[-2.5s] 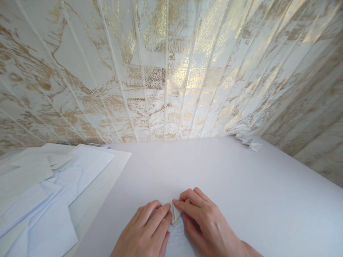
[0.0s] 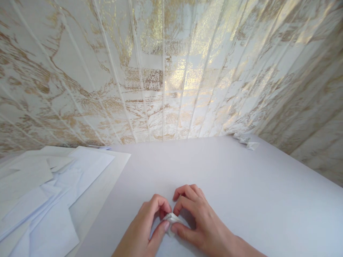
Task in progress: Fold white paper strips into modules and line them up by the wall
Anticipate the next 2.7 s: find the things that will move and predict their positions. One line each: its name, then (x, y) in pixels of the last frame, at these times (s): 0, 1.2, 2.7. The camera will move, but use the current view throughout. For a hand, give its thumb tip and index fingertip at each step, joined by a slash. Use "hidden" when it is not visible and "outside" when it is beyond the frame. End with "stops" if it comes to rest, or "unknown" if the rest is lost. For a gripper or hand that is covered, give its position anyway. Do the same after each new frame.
left hand: (166, 218)/(168, 216) (160, 230)/(162, 239) (163, 218)/(166, 222)
right hand: (175, 225)/(175, 219) (177, 222)/(181, 236) (178, 220)/(180, 224)

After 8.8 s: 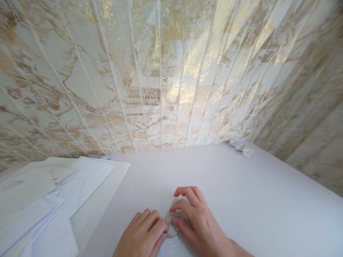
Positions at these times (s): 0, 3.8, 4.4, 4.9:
small folded white paper module: (171, 224) (254, 156) stops
right hand: (180, 217)/(171, 216) (253, 157)/(252, 153) (252, 157)/(251, 154) (251, 152)/(249, 151)

